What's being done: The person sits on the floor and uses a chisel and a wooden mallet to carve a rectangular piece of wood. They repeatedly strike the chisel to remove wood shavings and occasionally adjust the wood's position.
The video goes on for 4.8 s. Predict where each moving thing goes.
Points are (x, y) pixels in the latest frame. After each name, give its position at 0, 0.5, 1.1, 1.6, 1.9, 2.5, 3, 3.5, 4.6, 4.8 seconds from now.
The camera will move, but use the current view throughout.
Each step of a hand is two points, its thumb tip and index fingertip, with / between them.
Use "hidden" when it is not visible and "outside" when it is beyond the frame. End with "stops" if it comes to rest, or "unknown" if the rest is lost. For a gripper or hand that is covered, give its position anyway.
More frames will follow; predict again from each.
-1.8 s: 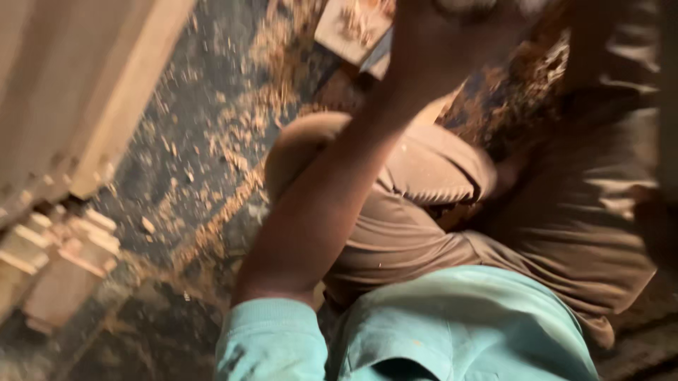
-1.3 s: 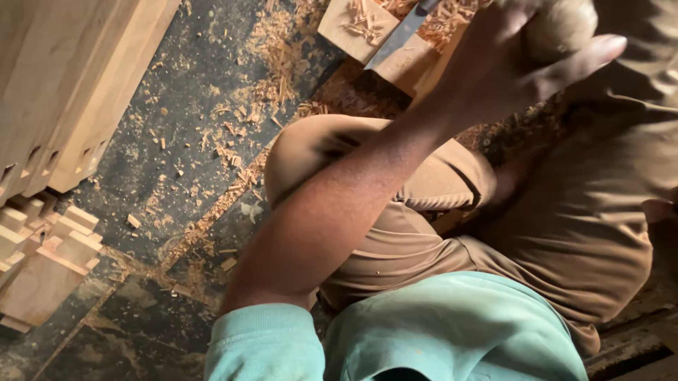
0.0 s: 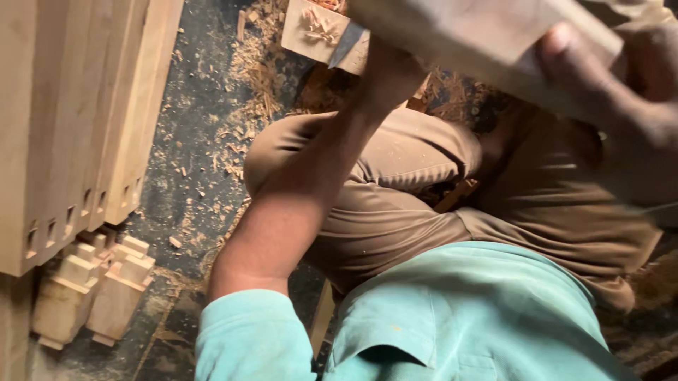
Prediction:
wooden mallet: (498, 42) (551, 67) (536, 47) (589, 45) (546, 58) (507, 32) (499, 37) (487, 42) (485, 150) (483, 149)
wide-blade chisel: hidden (428, 41) (443, 36) (450, 26) (448, 43) (431, 56) (424, 60) (418, 64) (293, 33) (305, 22)
narrow mortise chisel: (347, 40) (347, 40) (347, 40) (347, 40) (347, 40) (347, 40) (347, 40) (347, 40) (347, 40) outside
left hand: (440, 46)/(437, 28) (456, 52)/(453, 29) (469, 51)/(464, 21) (474, 47)/(466, 12) (471, 55)/(461, 18) (457, 58)/(440, 16) (456, 70)/(442, 31) (450, 67)/(428, 22) outside outside
right hand: (573, 117)/(601, 51) (556, 130)/(586, 67) (560, 130)/(583, 64) (563, 139)/(590, 81) (574, 140)/(603, 79) (571, 139)/(584, 67) (556, 137)/(545, 67) (536, 149)/(541, 80) (487, 195)/(506, 133) (488, 195)/(506, 136)

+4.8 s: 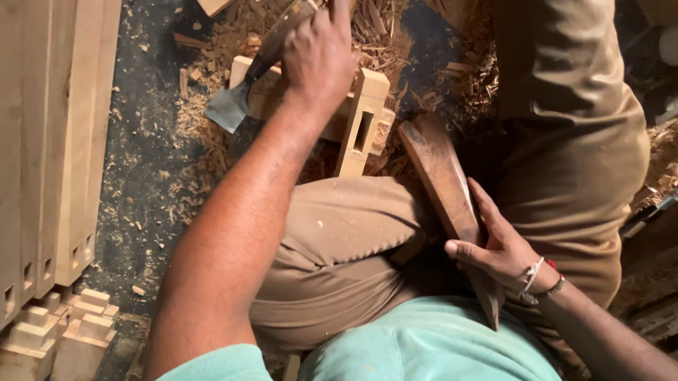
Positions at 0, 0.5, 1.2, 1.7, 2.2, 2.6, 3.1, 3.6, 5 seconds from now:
wooden mallet: (447, 196) (447, 199) (449, 198) (445, 198) (465, 194) (469, 119) (440, 164) (414, 156) (638, 198)
narrow mortise chisel: (339, 16) outside (392, 93) (354, 14) (400, 122) (369, 145) (372, 148) hidden (306, 129)
left hand: (339, 33)/outside (361, 21)/outside (416, 122)/(410, 113) (331, 52)/(385, 49) (450, 149)/(413, 133) (428, 143)/(403, 129) (408, 142)/(387, 127) (389, 128)/(391, 109) (356, 86)/(343, 63)
right hand: (451, 246)/(469, 181) (452, 258)/(465, 186) (452, 254)/(464, 182) (453, 256)/(465, 183) (471, 237)/(462, 205) (514, 239)/(535, 199) (488, 261)/(531, 183) (481, 241)/(499, 183) (579, 298)/outside

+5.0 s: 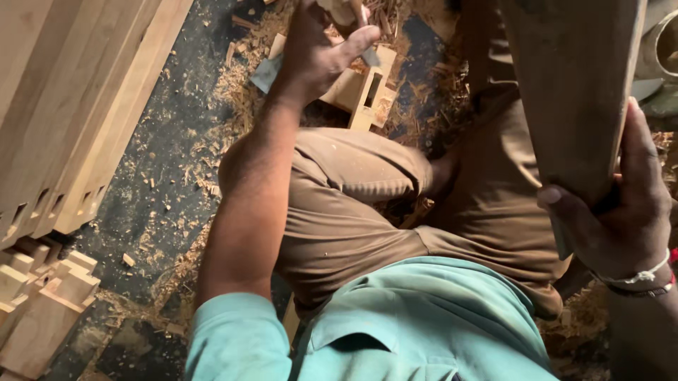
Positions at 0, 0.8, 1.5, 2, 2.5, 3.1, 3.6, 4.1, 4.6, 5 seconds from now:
wooden mallet: (574, 90) (439, 105) (630, 118) (480, 96) (589, 100) (562, 70) (519, 68) (526, 98) (485, 81) (455, 68)
narrow mortise chisel: (350, 19) (357, 29) (363, 37) (399, 57) (391, 47) (380, 34) (402, 36) (422, 33) (430, 18) (431, 25)
left hand: (377, 28)/(369, 14) (406, 99)/(402, 80) (388, 51)/(380, 37) (411, 75)/(410, 67) unknown
right hand: (547, 190)/(623, 102) (473, 180)/(524, 116) (567, 192)/(628, 154) (490, 168)/(520, 126) (545, 201)/(667, 132) (542, 193)/(645, 125) (494, 123)/(560, 48) (510, 145)/(592, 79) (495, 126)/(560, 56) (478, 118)/(538, 48)

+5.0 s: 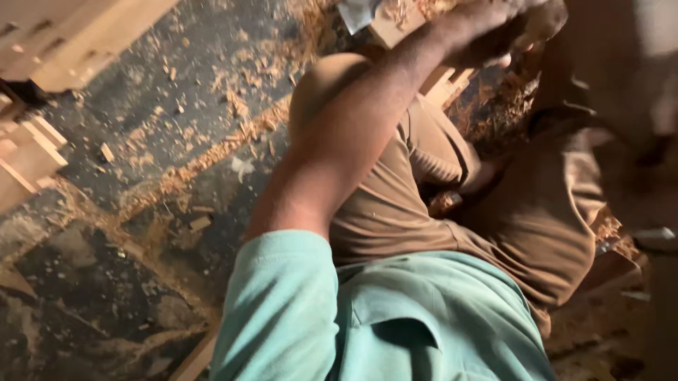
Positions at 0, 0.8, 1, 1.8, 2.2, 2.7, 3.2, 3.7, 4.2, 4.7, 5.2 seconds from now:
wooden mallet: (620, 64) (619, 73) (634, 80) (613, 79) (512, 154) stops
narrow mortise chisel: (530, 30) (520, 42) (528, 50) (504, 63) (486, 85) (461, 62) (521, 13) outside outside (471, 35) (493, 18)
left hand: (521, 53)/(542, 30) (532, 35)/(535, 44) (529, 27)/(531, 48) (498, 63)/(517, 52) (487, 77)/(486, 77) (265, 197)/(272, 179) (305, 211)/(311, 196) stops
right hand: (579, 129)/outside (575, 150)/(672, 105) (568, 156)/(659, 115) (561, 180)/(644, 137) (483, 173)/(524, 124) (463, 82)/(487, 42) outside outside (552, 12)/outside (520, 20)/(512, 6) (503, 32)/outside

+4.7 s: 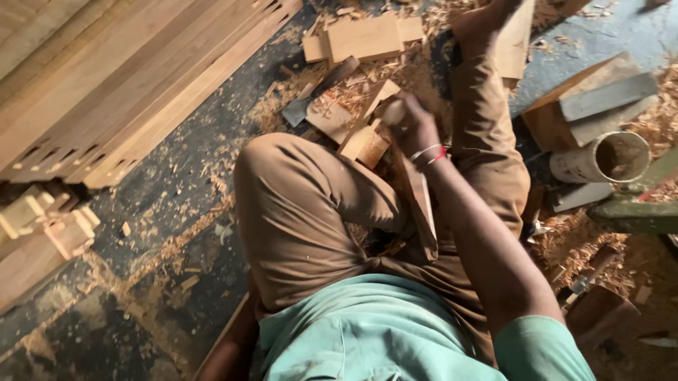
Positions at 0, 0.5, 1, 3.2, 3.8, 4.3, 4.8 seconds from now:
wooden mallet: (420, 196) (420, 196) (420, 196) (420, 196) (408, 185) (474, 80) (404, 16)
narrow mortise chisel: (388, 113) (395, 101) (398, 95) (443, 80) (440, 97) stops
short wooden block with tenons: (363, 38) (363, 38) (363, 38) (354, 34) (330, 41) (366, 56) (351, 76)
left hand: (290, 271)/(293, 261) (288, 268)/(290, 258) (286, 268)/(288, 260) (369, 75)/(358, 65) (342, 71)/(330, 62) (370, 91)/(352, 69) (362, 102)/(344, 85)
right hand: (409, 98)/(403, 91) (397, 107)/(406, 78) (419, 88)/(420, 72) (440, 68)/(460, 39) (390, 213)/(423, 172) (451, 145)/(504, 86) (438, 63)/(418, 23)

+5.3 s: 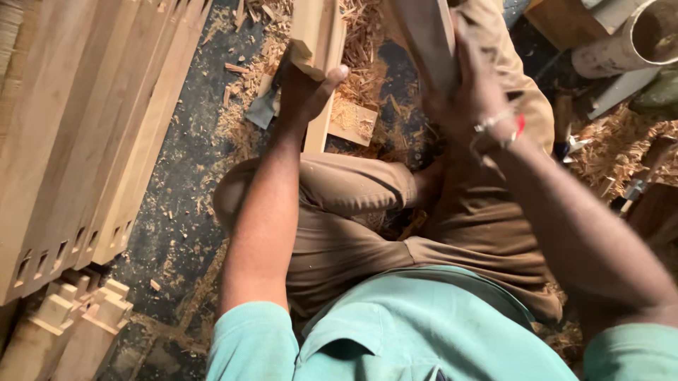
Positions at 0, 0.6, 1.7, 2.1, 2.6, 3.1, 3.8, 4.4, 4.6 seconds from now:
wooden mallet: (426, 42) (410, 149) (414, 154) stops
wide-blade chisel: (265, 104) (265, 104) (265, 104) (265, 104) (294, 76) (353, 89) (392, 101) stops
short wooden block with tenons: (316, 36) (310, 45) (190, 73) (213, 152) (203, 150) stops
long wooden rail with mortise slot: (319, 125) (319, 125) (319, 125) (319, 125) (319, 125) (319, 125) (338, 97) stops
left hand: (345, 70)/(315, 50) (347, 88)/(320, 52) (192, 104)/(171, 96) (204, 134)/(184, 120) (296, 103)/(288, 88) (356, 70)/(349, 78) (366, 110)/(327, 103) (361, 111)/(327, 109) (362, 114)/(327, 108)
right hand: (431, 95)/(459, 20) (420, 176)/(425, 146) (447, 152)/(449, 130) (442, 160)/(443, 134) (421, 125)/(420, 102) (385, 112)/(367, 72) (414, 126)/(405, 89) stops

